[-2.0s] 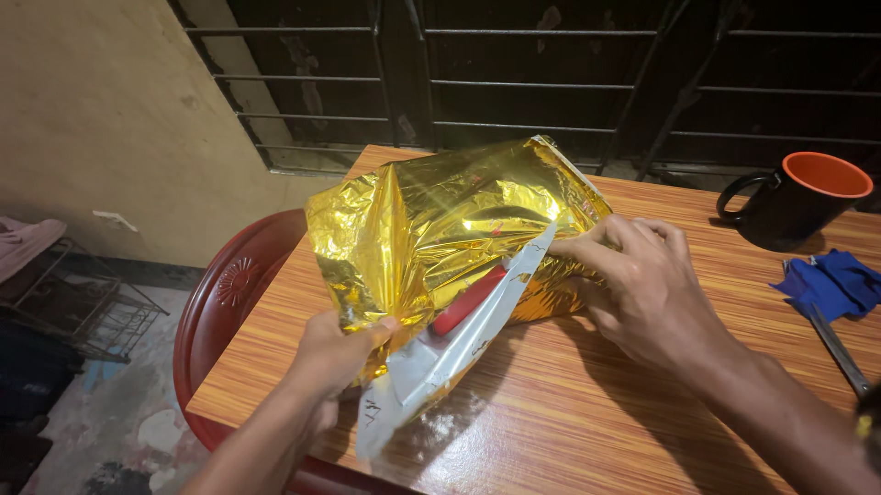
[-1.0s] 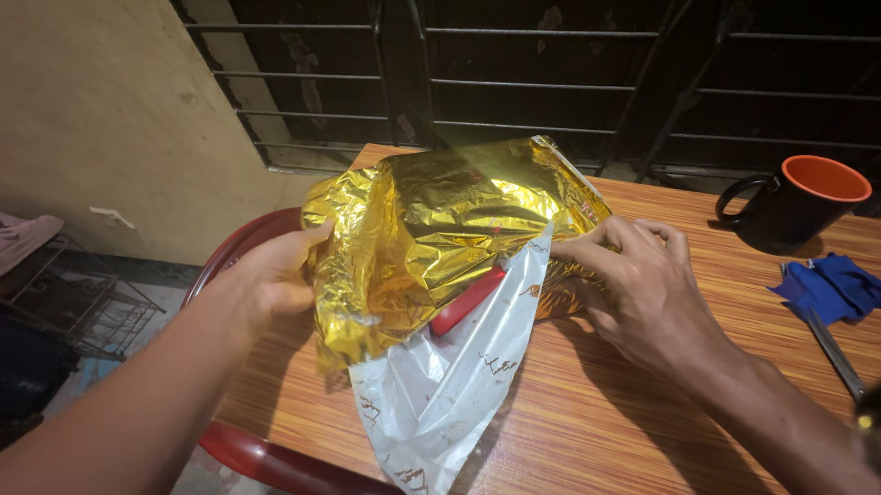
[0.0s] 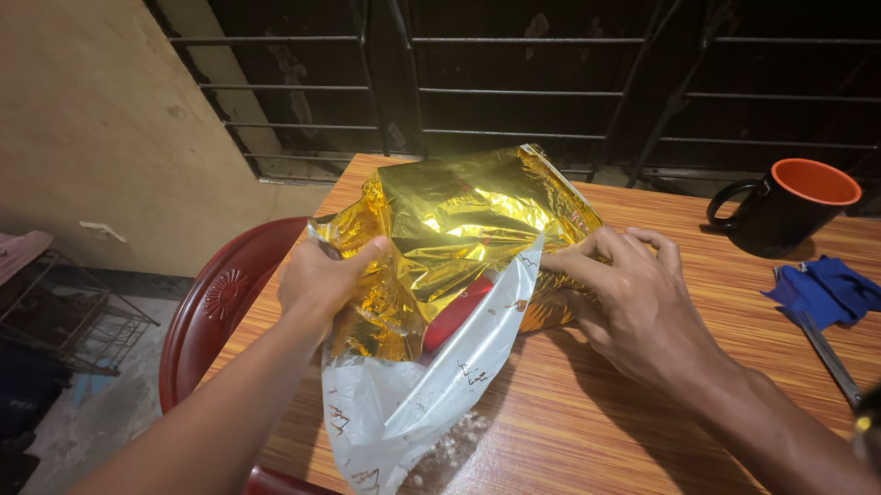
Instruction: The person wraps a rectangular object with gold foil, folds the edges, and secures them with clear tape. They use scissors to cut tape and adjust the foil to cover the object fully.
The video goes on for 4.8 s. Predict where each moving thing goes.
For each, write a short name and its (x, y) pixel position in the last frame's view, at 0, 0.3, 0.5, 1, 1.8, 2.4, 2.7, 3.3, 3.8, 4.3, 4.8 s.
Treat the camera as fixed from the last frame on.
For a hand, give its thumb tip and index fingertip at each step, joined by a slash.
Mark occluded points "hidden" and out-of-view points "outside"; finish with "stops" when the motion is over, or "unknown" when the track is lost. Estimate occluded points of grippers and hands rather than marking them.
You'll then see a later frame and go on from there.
box wrapped in gold foil: (461, 250) (464, 249) (464, 250) (470, 247) (474, 244) (499, 243) (500, 242) (504, 244) (519, 245) (544, 254) (560, 252)
left hand: (383, 248)/(337, 267) (350, 235)/(299, 206) (366, 235)/(336, 198) (392, 260)/(391, 236) (395, 264)/(394, 256) (401, 284)/(384, 245) (374, 245)/(370, 222) (392, 277)/(366, 196) (434, 262)/(430, 208) (436, 293)/(437, 262) (450, 291)/(439, 271)
right hand: (574, 309)/(541, 260) (571, 307)/(543, 263) (571, 309)/(541, 264) (569, 310)/(543, 262) (578, 300)/(548, 260) (627, 269)/(603, 235) (630, 267)/(605, 236) (633, 267)/(609, 235) (654, 251)/(629, 205) (666, 239)/(648, 185) (465, 392)/(498, 307)

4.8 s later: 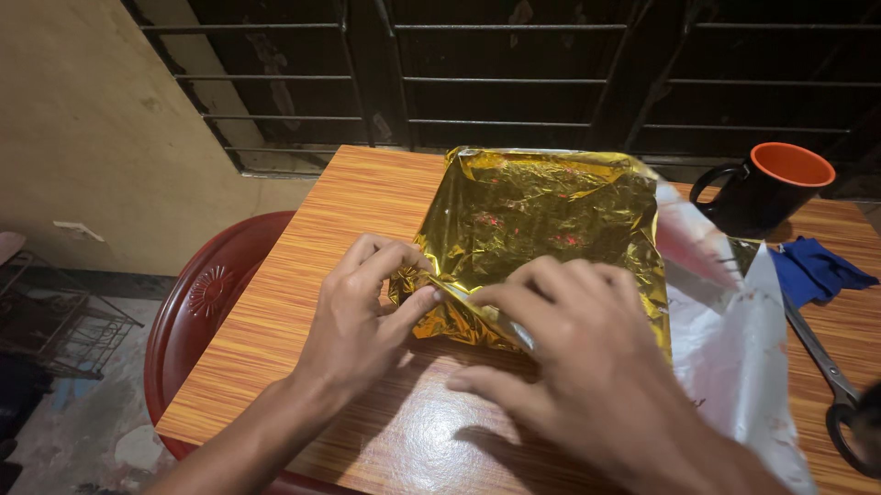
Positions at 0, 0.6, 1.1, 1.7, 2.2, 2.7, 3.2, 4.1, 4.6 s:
box wrapped in gold foil: (548, 245) (548, 245) (542, 243) (538, 239) (530, 238) (529, 236) (533, 235) (541, 237) (564, 249)
left hand: (438, 286)/(427, 266) (439, 348)/(432, 268) (408, 309)/(438, 267) (427, 299)/(450, 271) (441, 339)/(445, 278) (440, 342)/(442, 267) (439, 305)/(443, 273) (452, 272)/(444, 273) (449, 267)/(441, 266)
right hand: (456, 388)/(488, 301) (483, 300)/(487, 291) (463, 341)/(447, 298) (435, 320)/(448, 301) (446, 284)/(469, 270) (446, 250)/(473, 258) (463, 239)/(489, 262) (573, 371)/(553, 295) (757, 296)/(726, 284)

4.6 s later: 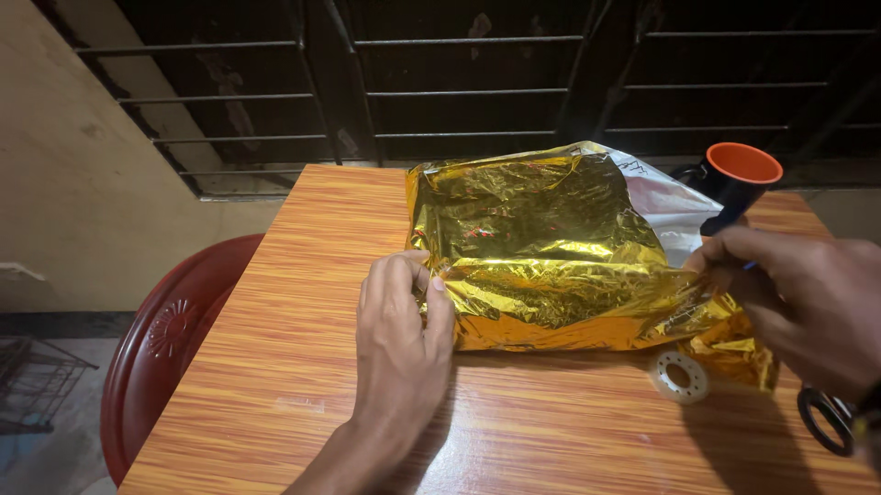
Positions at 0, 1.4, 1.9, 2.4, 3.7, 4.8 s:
roll of clear tape: (679, 377) (679, 377) (679, 377) (679, 377) (679, 377) (639, 290)
left hand: (433, 279)/(425, 278) (442, 270)/(436, 282) (451, 273)/(440, 289) (444, 276)/(436, 285) (486, 358)/(454, 294) (479, 328)/(465, 313)
right hand: (725, 280)/(696, 271) (764, 239)/(738, 252) (756, 191)/(787, 180) (497, 307)/(462, 279) (626, 358)/(634, 330) (685, 291)/(626, 241)

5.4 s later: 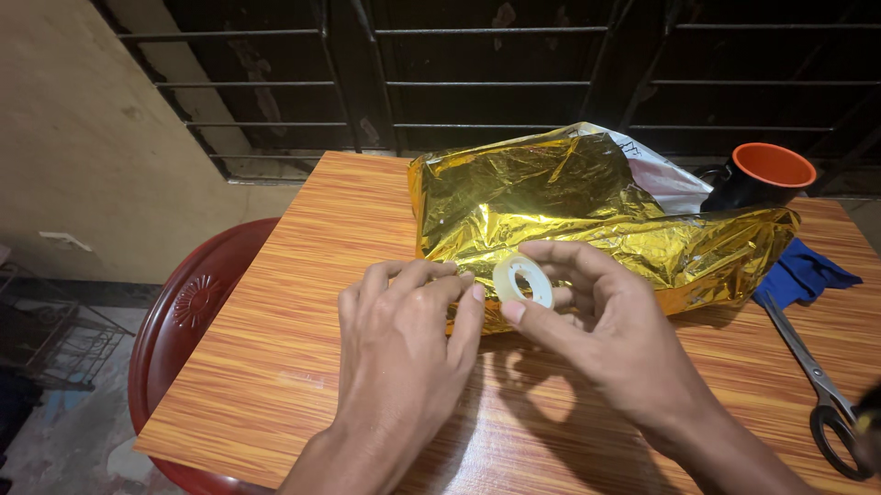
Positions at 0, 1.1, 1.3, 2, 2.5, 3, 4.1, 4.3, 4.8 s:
roll of clear tape: (523, 285) (489, 284) (489, 291) (493, 300) (496, 291) (495, 307) (503, 291) (501, 274) (491, 241)
left hand: (475, 295)/(465, 283) (477, 252)/(449, 277) (462, 268)/(446, 289) (431, 257)/(435, 252) (461, 290)/(464, 269) (439, 266)/(439, 282) (459, 278)/(419, 266) (452, 276)/(401, 260) (455, 269)/(431, 277)
right hand: (510, 309)/(519, 258) (470, 306)/(480, 261) (477, 319)/(483, 266) (493, 336)/(484, 279) (504, 318)/(486, 271) (508, 340)/(475, 279) (513, 328)/(499, 269) (508, 295)/(499, 257) (491, 281)/(473, 210)

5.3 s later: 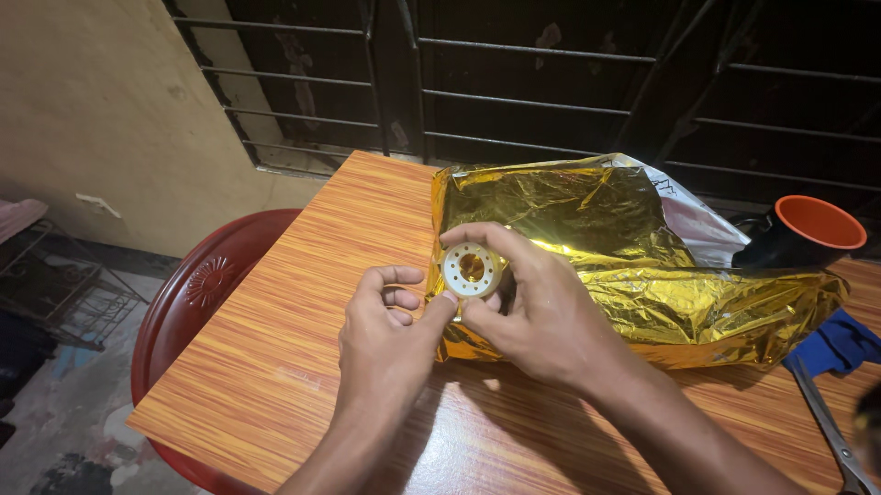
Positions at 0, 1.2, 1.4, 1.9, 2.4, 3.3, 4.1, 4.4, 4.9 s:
box wrapped in gold foil: (581, 264) (581, 264) (581, 264) (581, 264) (581, 264) (581, 264) (581, 264) (571, 260) (563, 254)
roll of clear tape: (471, 268) (483, 270) (491, 261) (490, 259) (478, 235) (475, 267) (504, 284) stops
left hand: (451, 297)/(409, 278) (430, 225)/(428, 258) (415, 222)/(414, 257) (406, 228)/(407, 261) (453, 293)/(404, 247) (415, 263)/(420, 284) (432, 283)/(405, 294) (419, 286)/(432, 280) (466, 277)/(438, 289)
right hand: (467, 305)/(450, 243) (470, 273)/(456, 257) (472, 268)/(464, 238) (477, 269)/(466, 239) (463, 246)/(457, 207) (484, 275)/(459, 245) (507, 272)/(484, 270) (507, 271)/(487, 270) (497, 283)/(483, 273)

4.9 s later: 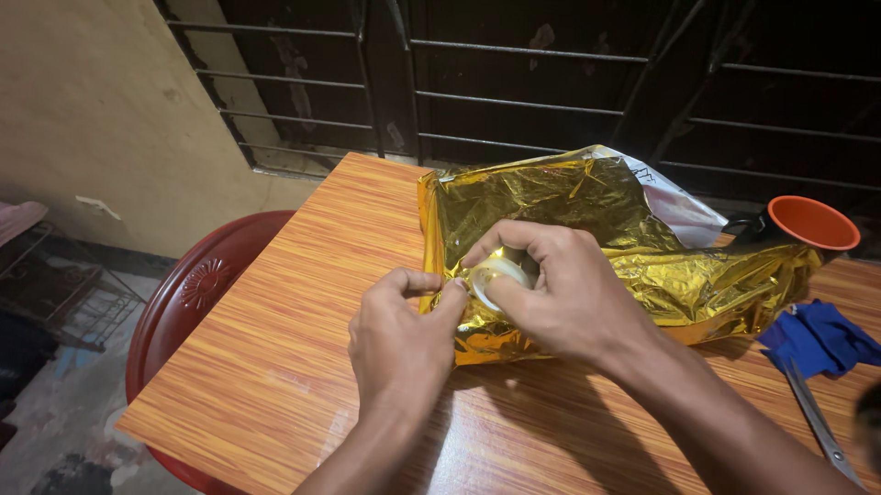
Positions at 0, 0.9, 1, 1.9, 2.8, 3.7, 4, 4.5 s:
box wrapped in gold foil: (562, 254) (565, 259) (564, 259) (563, 260) (575, 273) stops
roll of clear tape: (500, 283) (538, 287) (537, 289) (528, 281) (526, 281) (520, 275) (522, 273) (547, 284)
black-handled scissors: (820, 428) (820, 428) (820, 428) (820, 428) (820, 428) (834, 487) outside (812, 372)
left hand: (465, 279)/(437, 291) (469, 282)/(428, 278) (472, 285)/(428, 281) (486, 292)/(424, 278) (525, 278)/(529, 259) (524, 270)/(509, 271) (530, 264)/(509, 266) (540, 269)/(525, 258)
right hand: (497, 285)/(482, 275) (510, 286)/(500, 268) (509, 286)/(500, 259) (513, 299)/(518, 231) (813, 430)/(861, 425) outside outside (699, 365)/(663, 350)

